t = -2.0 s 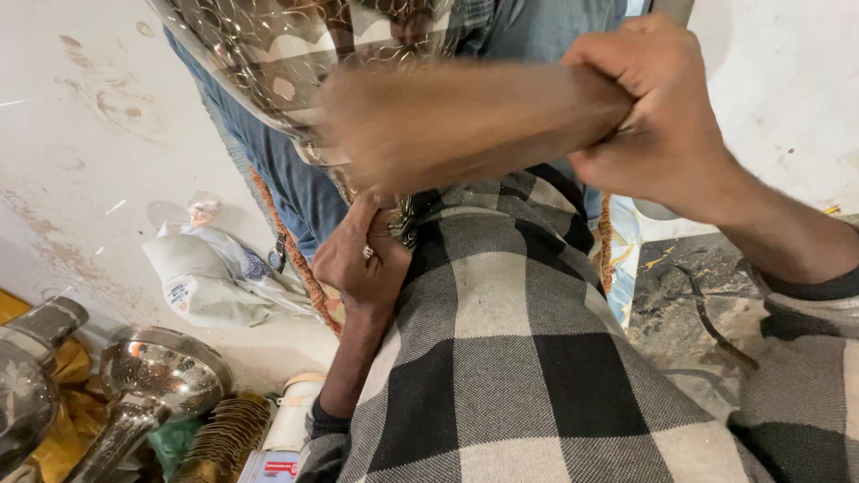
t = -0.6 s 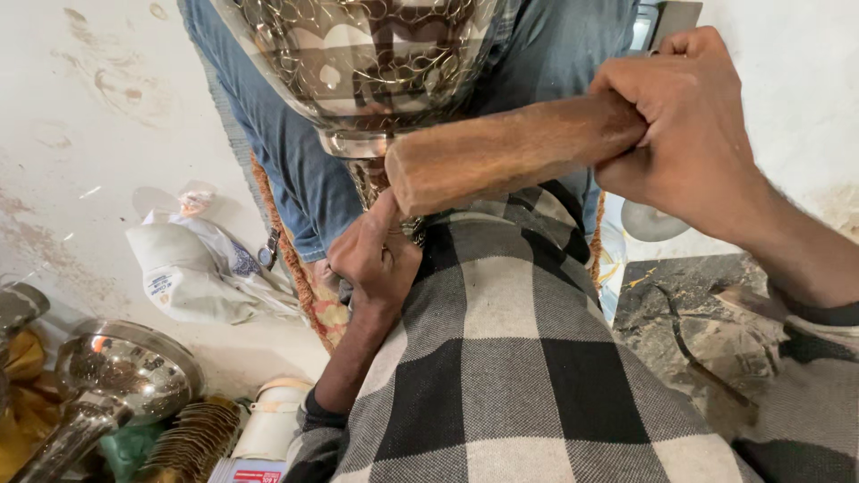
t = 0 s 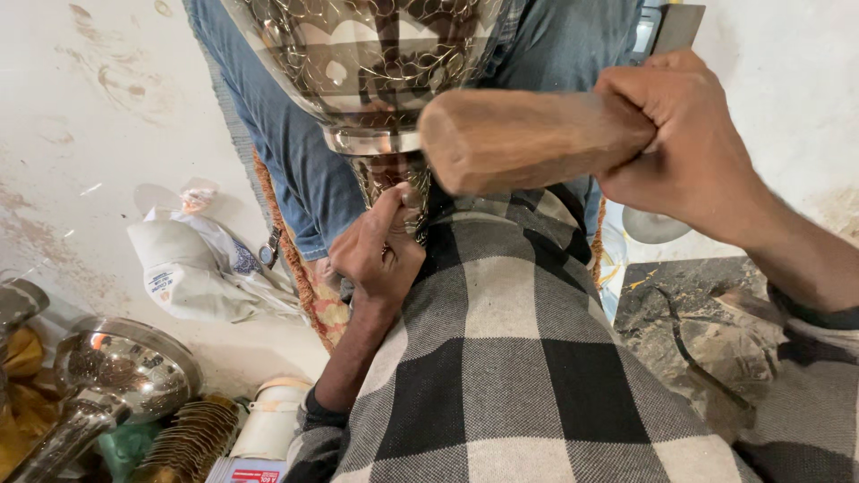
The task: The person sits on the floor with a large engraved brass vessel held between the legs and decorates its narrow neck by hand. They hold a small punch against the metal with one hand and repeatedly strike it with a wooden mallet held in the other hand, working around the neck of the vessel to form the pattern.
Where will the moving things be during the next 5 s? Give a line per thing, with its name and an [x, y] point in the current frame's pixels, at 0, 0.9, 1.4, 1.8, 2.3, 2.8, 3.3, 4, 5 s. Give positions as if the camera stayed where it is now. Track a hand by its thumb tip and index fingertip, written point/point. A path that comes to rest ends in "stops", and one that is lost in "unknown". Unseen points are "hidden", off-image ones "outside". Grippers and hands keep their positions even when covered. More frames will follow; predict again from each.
wooden mallet: [564, 134] [572, 148] [565, 154] [573, 143] [552, 139] [582, 78] [546, 142] [491, 168] [368, 184]
large engraved brass vessel: [369, 54] [374, 49] [378, 52] [379, 51] [377, 46] [377, 50] [382, 45] [383, 41] [378, 49]
left hand: [391, 200]/[390, 190] [388, 217]/[392, 208] [393, 211]/[394, 206] [389, 215]/[390, 200] [386, 209]/[388, 193] [387, 205]/[388, 198] [388, 201]/[385, 190] [384, 210]/[391, 207] [377, 212]/[373, 222]
right hand: [597, 164]/[605, 138] [608, 152]/[611, 130] [596, 158]/[596, 135] [607, 153]/[608, 134] [594, 171]/[599, 142] [590, 174]/[581, 142] [601, 148]/[605, 137] [567, 190]/[568, 155] [479, 204]/[457, 147]

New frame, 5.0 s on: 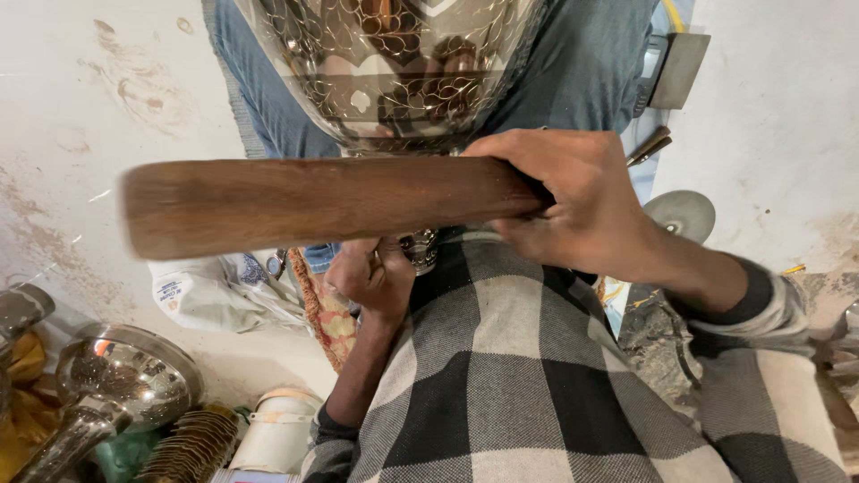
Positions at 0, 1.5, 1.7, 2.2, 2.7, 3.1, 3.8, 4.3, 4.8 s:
wooden mallet: [383, 197] [347, 214] [417, 206] [412, 193] [480, 142] [506, 147] [560, 175] [549, 166] [553, 166]
small metal punch: hidden hidden hidden hidden [414, 199] [404, 174] hidden hidden hidden
large engraved brass vessel: [392, 64] [389, 61] [389, 62] [385, 59] [362, 49] [350, 35] [340, 27] stops
left hand: [386, 224]/[382, 233] [382, 231]/[386, 237] [383, 230]/[387, 257] [376, 218]/[373, 218] [395, 191]/[403, 170] [376, 191]/[387, 158] [372, 193]/[381, 162] [375, 185]/[378, 177] [373, 185]/[378, 174]
right hand: [491, 218]/[471, 163] [479, 208]/[478, 171] [488, 201]/[479, 169] [512, 202]/[504, 168] [509, 201]/[523, 172] [548, 195]/[559, 157] [607, 180]/[612, 165] [586, 178]/[593, 153] [593, 171]/[605, 157]

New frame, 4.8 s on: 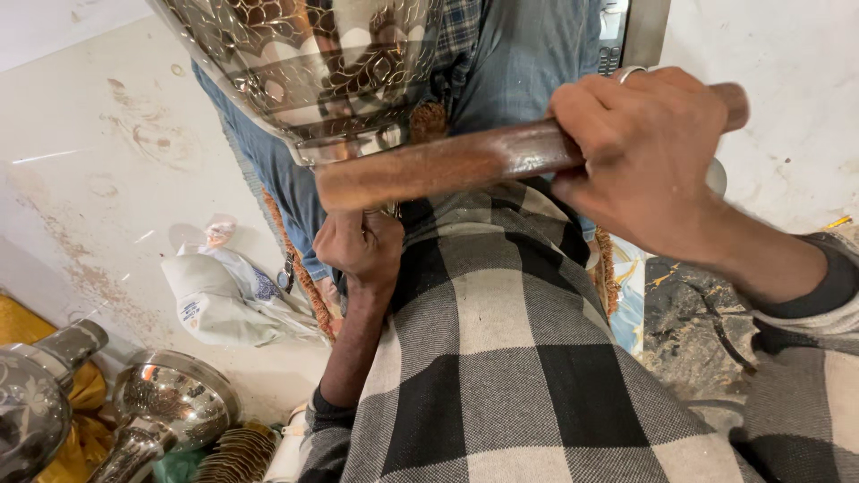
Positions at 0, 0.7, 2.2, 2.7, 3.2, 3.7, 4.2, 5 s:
wooden mallet: [526, 149] [529, 139] [527, 129] [492, 130] [488, 119] [434, 124] [413, 119] [414, 106]
small metal punch: hidden hidden hidden hidden hidden [403, 193] [396, 191] [384, 187]
large engraved brass vessel: [311, 51] [317, 48] [327, 46] [332, 46] [336, 49] [335, 40] [337, 32] [345, 51]
left hand: [363, 194]/[364, 183] [369, 198]/[369, 186] [382, 205]/[377, 185] [385, 212]/[372, 169] [389, 208]/[383, 181] [387, 202]/[386, 179] [385, 203]/[376, 168] [389, 187]/[380, 173]
right hand: [568, 149]/[574, 132] [570, 151]/[571, 126] [573, 148]/[561, 109] [577, 128]/[575, 107] [561, 158]/[551, 119] [524, 158]/[526, 134] [498, 145]/[511, 129] [462, 186]/[472, 146]

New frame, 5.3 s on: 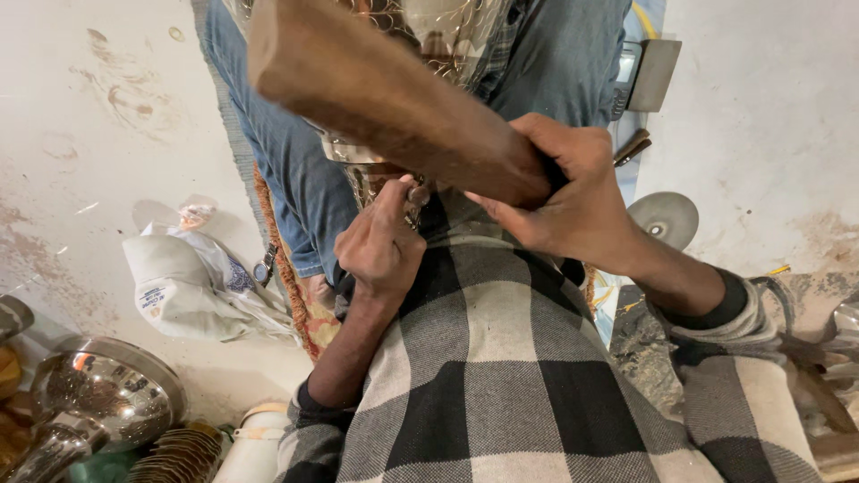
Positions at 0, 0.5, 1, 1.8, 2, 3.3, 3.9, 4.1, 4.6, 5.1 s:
wooden mallet: [429, 123] [435, 180] [421, 157] [389, 171] [383, 161] [448, 159] [356, 135] [394, 159] [413, 168] [436, 154]
large engraved brass vessel: [376, 54] [365, 43] [370, 44] [382, 36] [386, 40] [389, 30] stops
left hand: [391, 203]/[397, 182] [372, 201]/[378, 188] [373, 204]/[376, 180] [386, 204]/[390, 194] [385, 207]/[393, 194] [387, 208]/[395, 192] [390, 202]/[392, 188] [386, 204]/[389, 180] [391, 208]/[393, 189] [388, 199]/[392, 181]
right hand: [476, 195]/[490, 153] [520, 202]/[519, 169] [506, 191]/[489, 143] [501, 180]/[510, 152] [503, 178]/[504, 148] [509, 164]/[506, 150] [497, 173]/[489, 144] [492, 162]/[485, 133] [499, 172]/[494, 141] [479, 160]/[486, 135]

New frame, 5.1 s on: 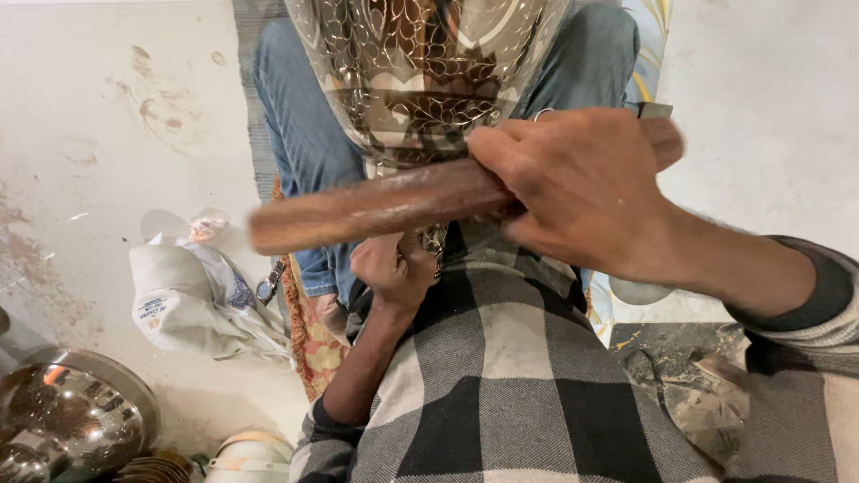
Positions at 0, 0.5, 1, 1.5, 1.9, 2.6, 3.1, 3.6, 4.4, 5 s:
wooden mallet: [459, 188] [474, 183] [471, 188] [425, 190] [434, 185] [482, 188] [369, 148] [395, 191] [434, 193] [423, 182]
right hand: [498, 195]/[507, 174] [515, 191]/[510, 165] [503, 193]/[503, 168] [492, 203]/[495, 176] [497, 192]/[495, 171] [501, 200]/[506, 177] [485, 213]/[488, 186] [499, 205]/[498, 181] [521, 198]/[507, 168] [523, 204]/[512, 181]

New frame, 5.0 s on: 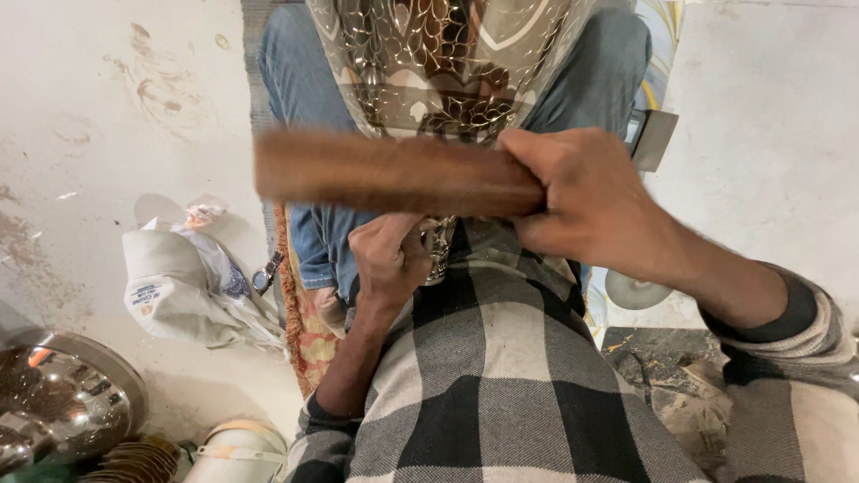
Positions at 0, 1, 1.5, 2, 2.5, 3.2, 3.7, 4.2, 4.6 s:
wooden mallet: [429, 177] [467, 179] [531, 172] [504, 155] [609, 149] [589, 142] [572, 151] [567, 148] [566, 167]
small metal punch: hidden [379, 203] [407, 199] [455, 181] [451, 166] [445, 165] [441, 172] [437, 170] hidden
large engraved brass vessel: [440, 70] [442, 68] [430, 79] [415, 82] [413, 78] [408, 64] stops
left hand: [410, 223]/[426, 207] [396, 202]/[397, 191] [417, 190]/[420, 176] [415, 186]/[442, 160] [408, 183]/[437, 150] [406, 182]/[432, 149] [406, 187]/[432, 150] [402, 187]/[427, 154] [403, 190]/[424, 163]
right hand: [530, 204]/[519, 180] [522, 226]/[527, 200] [497, 252]/[507, 226] [524, 216]/[539, 191] [579, 205]/[592, 195] [629, 182]/[640, 172] [637, 182]/[637, 164] [614, 183]/[623, 171] [615, 177]/[630, 166]

